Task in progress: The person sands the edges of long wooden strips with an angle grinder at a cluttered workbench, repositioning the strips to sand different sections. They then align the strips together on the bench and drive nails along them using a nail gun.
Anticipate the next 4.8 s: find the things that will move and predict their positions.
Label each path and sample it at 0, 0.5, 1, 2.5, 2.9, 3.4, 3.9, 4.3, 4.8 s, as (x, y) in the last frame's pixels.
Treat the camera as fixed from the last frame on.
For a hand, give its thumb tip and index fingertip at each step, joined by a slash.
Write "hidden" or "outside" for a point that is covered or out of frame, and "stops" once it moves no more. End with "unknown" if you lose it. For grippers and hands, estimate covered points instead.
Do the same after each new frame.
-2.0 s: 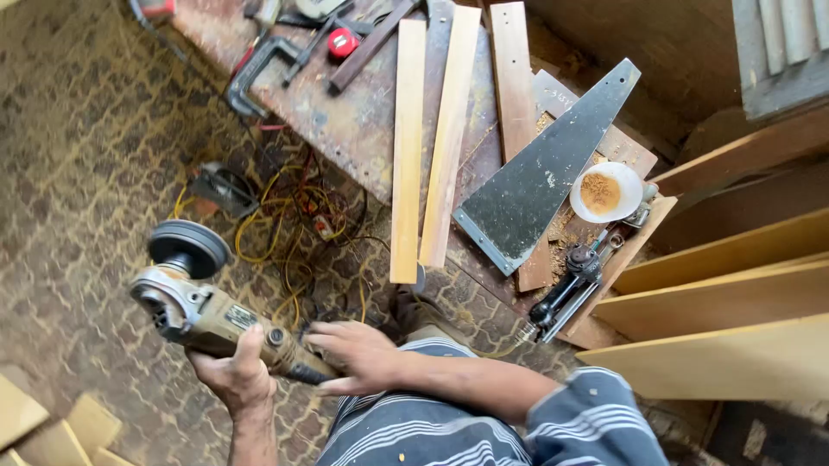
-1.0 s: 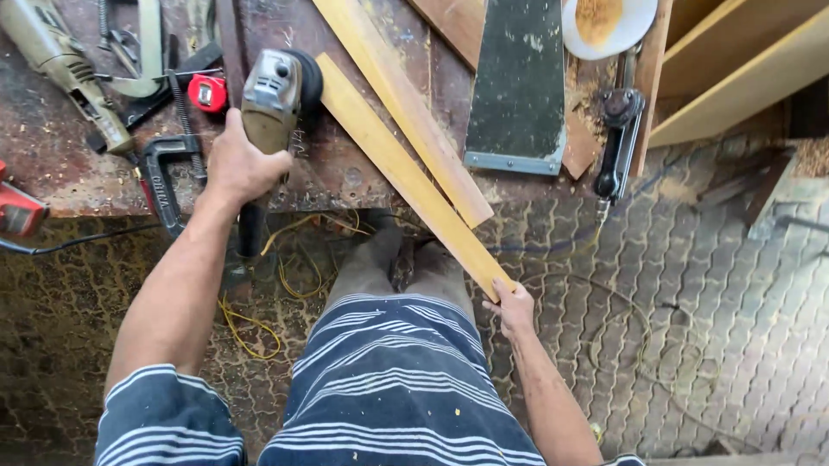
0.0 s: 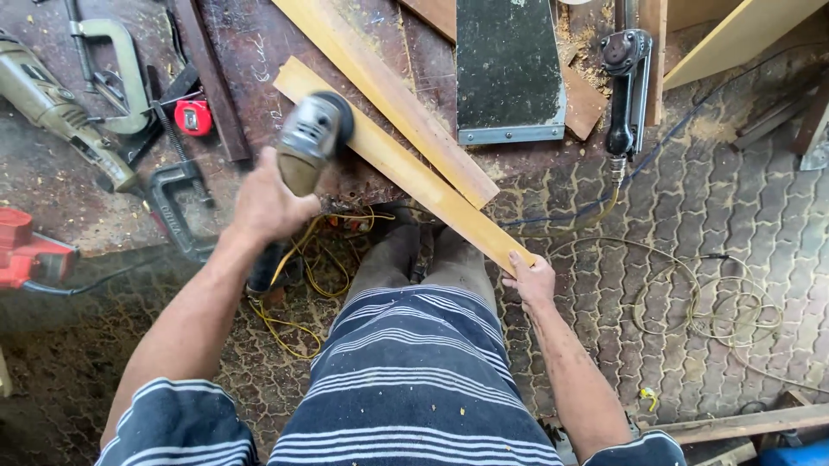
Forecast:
angle grinder with black sanding disc: (299, 168) (384, 221) (320, 182) (380, 230) (423, 267) (433, 257) (403, 242) (438, 281) (348, 185)
pale yellow wooden strip: (404, 168) (402, 156) (413, 163) (375, 134) (384, 141) (389, 134) (393, 134) (382, 127) (366, 113)
left hand: (307, 196)/(272, 159) (382, 252)/(365, 213) (325, 215)/(297, 173) (384, 258)/(360, 222) (420, 291)/(400, 260) (438, 281)/(414, 253) (408, 265)/(386, 237) (433, 308)/(421, 270) (356, 212)/(329, 175)
right hand: (512, 253)/(514, 255) (513, 253)/(515, 255) (513, 253)/(514, 255) (485, 242)/(480, 243) (517, 235)/(474, 237) (521, 235)/(470, 241) (522, 237)/(472, 240) (522, 233)/(479, 238) (481, 237)/(477, 240)

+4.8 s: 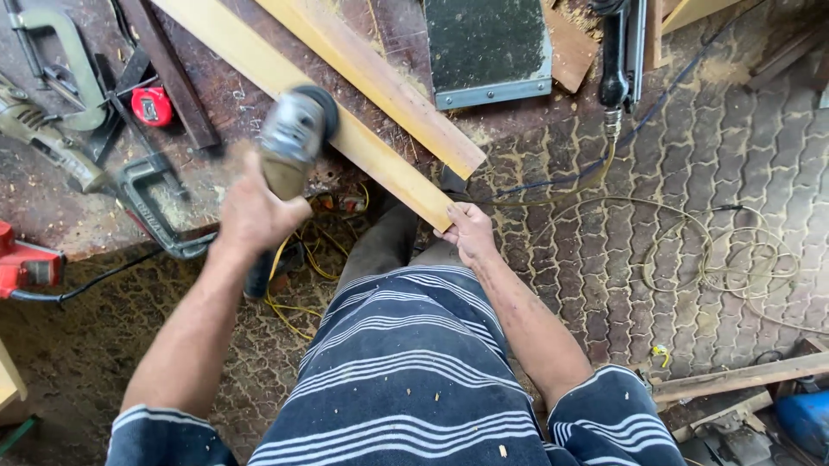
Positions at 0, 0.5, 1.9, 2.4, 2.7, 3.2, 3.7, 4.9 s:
angle grinder with black sanding disc: (284, 171) (319, 192) (296, 206) (294, 268) (192, 357) (220, 337) (177, 306) (169, 327)
pale yellow wooden strip: (295, 85) (295, 100) (290, 105) (273, 118) stops
yellow wooden strip with pinkish edge: (356, 65) (356, 65) (356, 65) (356, 65) (356, 65) (356, 65) (310, 30) (344, 28)
left hand: (297, 199)/(261, 161) (322, 222)/(292, 180) (309, 235)/(269, 205) (335, 279)/(282, 257) (250, 371)/(152, 372) (249, 342)/(193, 329) (201, 314)/(147, 296) (193, 333)/(134, 314)
right hand: (451, 206)/(448, 208) (454, 205)/(451, 209) (464, 192)/(458, 193) (412, 273)/(398, 246) (358, 371)/(337, 328) (396, 290)/(367, 258) (450, 150)/(459, 101) (465, 131)/(457, 142)

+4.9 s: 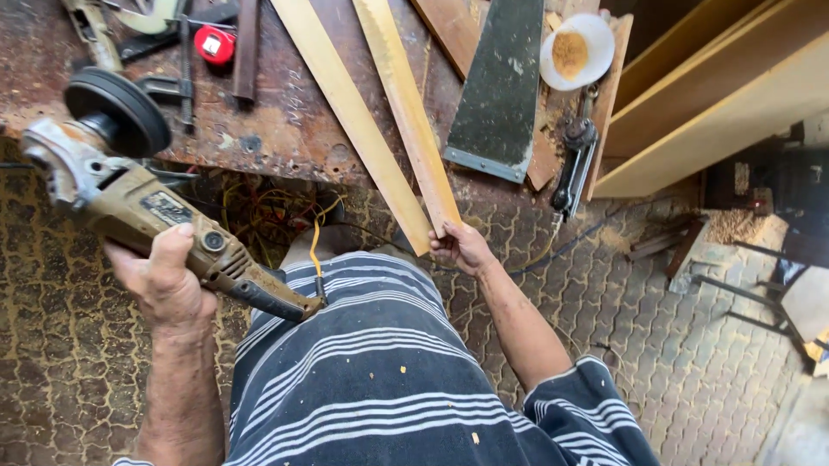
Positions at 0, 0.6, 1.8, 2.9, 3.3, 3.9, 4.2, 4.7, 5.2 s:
angle grinder with black sanding disc: (155, 217) (165, 199) (198, 196) (123, 168) (51, 118) (143, 165) (164, 101) (207, 78) (208, 107)
pale yellow wooden strip: (348, 110) (348, 110) (348, 110) (348, 110) (348, 117) (378, 122) stops
yellow wooden strip with pinkish edge: (407, 106) (404, 101) (385, 113) (360, 91) (328, 115) (310, 108) (294, 100) stops
left hand: (178, 234)/(128, 190) (189, 220)/(145, 177) (220, 214)/(176, 175) (143, 184)/(112, 142) (80, 144)/(45, 85) (150, 198)/(138, 154) (185, 140)/(169, 85) (228, 102)/(202, 56) (221, 137)/(205, 91)
right hand: (448, 222)/(438, 227) (452, 233)/(460, 209) (438, 252)/(447, 236) (387, 228)/(419, 206) (388, 261)/(414, 237) (353, 249)/(393, 224) (211, 240)/(246, 195) (213, 190)/(257, 156) (339, 250)/(368, 248)

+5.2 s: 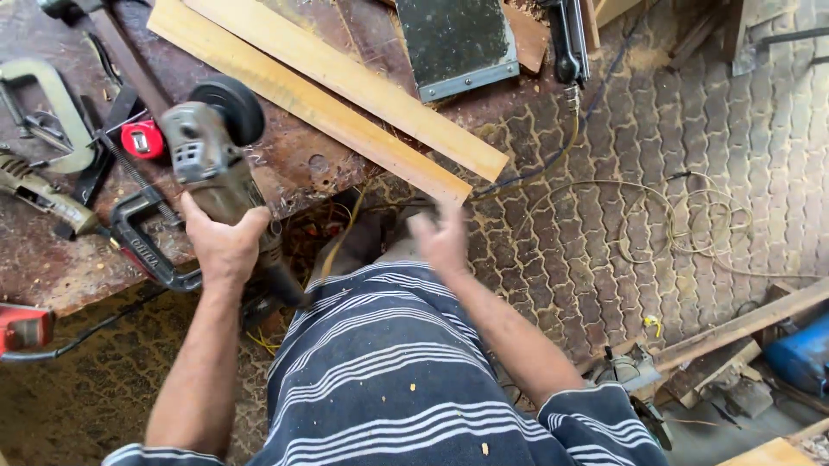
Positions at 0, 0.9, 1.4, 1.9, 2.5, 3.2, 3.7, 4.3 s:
angle grinder with black sanding disc: (227, 192) (293, 174) (404, 235) (195, 135) (279, 165) (321, 202) (234, 140) (419, 252)
yellow wooden strip with pinkish edge: (311, 104) (354, 106) (355, 112) (353, 131) (356, 127) (354, 133) (365, 127) (395, 125)
left hand: (258, 206)/(212, 181) (308, 198)/(273, 170) (400, 260)/(381, 220) (229, 164)/(179, 134) (291, 195)/(252, 153) (318, 224)/(290, 193) (256, 168)/(203, 136) (421, 274)/(400, 245)
right hand: (416, 218)/(436, 196) (458, 196)/(464, 194) (470, 212)/(476, 210) (477, 219)/(486, 214) (478, 211)/(486, 208) (479, 212)/(488, 207) (477, 210)/(488, 206) (484, 204)/(476, 210)

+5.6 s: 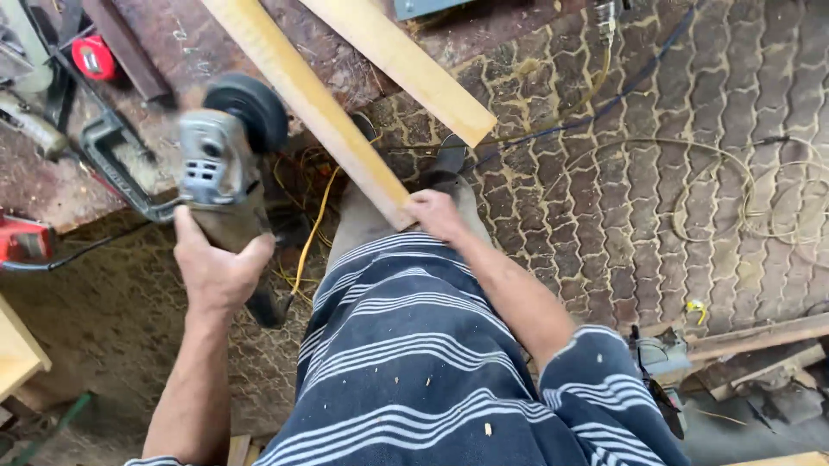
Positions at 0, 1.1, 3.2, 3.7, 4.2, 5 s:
angle grinder with black sanding disc: (228, 214) (111, 66) (294, 204) (320, 213) (258, 201) (288, 211)
yellow wooden strip with pinkish edge: (304, 97) (326, 81) hidden (321, 102) (304, 93) (273, 77)
left hand: (263, 231)/(213, 197) (138, 96)/(81, 53) (304, 232)/(274, 203) (333, 241)/(305, 216) (281, 229)/(246, 205) (291, 243)/(268, 203)
right hand: (406, 206)/(406, 202) (448, 196)/(453, 197) unknown

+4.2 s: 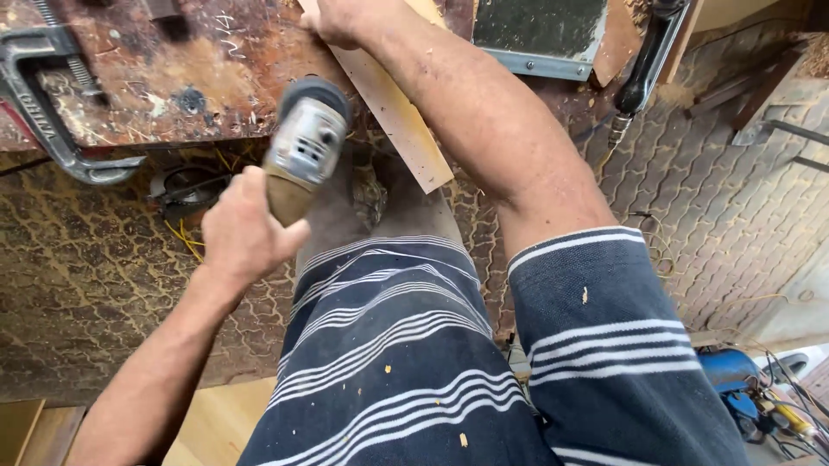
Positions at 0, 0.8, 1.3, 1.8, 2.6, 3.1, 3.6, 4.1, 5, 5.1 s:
angle grinder with black sanding disc: (290, 192) (343, 218) (125, 30) (123, 17) (332, 179) (150, 8) (307, 187) (183, 83) (262, 285) (248, 315)
yellow wooden strip with pinkish edge: (332, 62) (303, 42) (351, 117) (368, 115) (354, 81) (361, 83) (340, 73) (343, 68) (361, 246) (361, 246)
left hand: (313, 230)/(273, 194) (335, 254)/(320, 204) (174, 98)/(90, 24) (154, 74)/(81, 4) (322, 212)/(304, 162) (175, 78)/outside (295, 216)/(284, 157) (208, 132)/(143, 65) (335, 331)/(250, 315) (313, 376)/(234, 348)

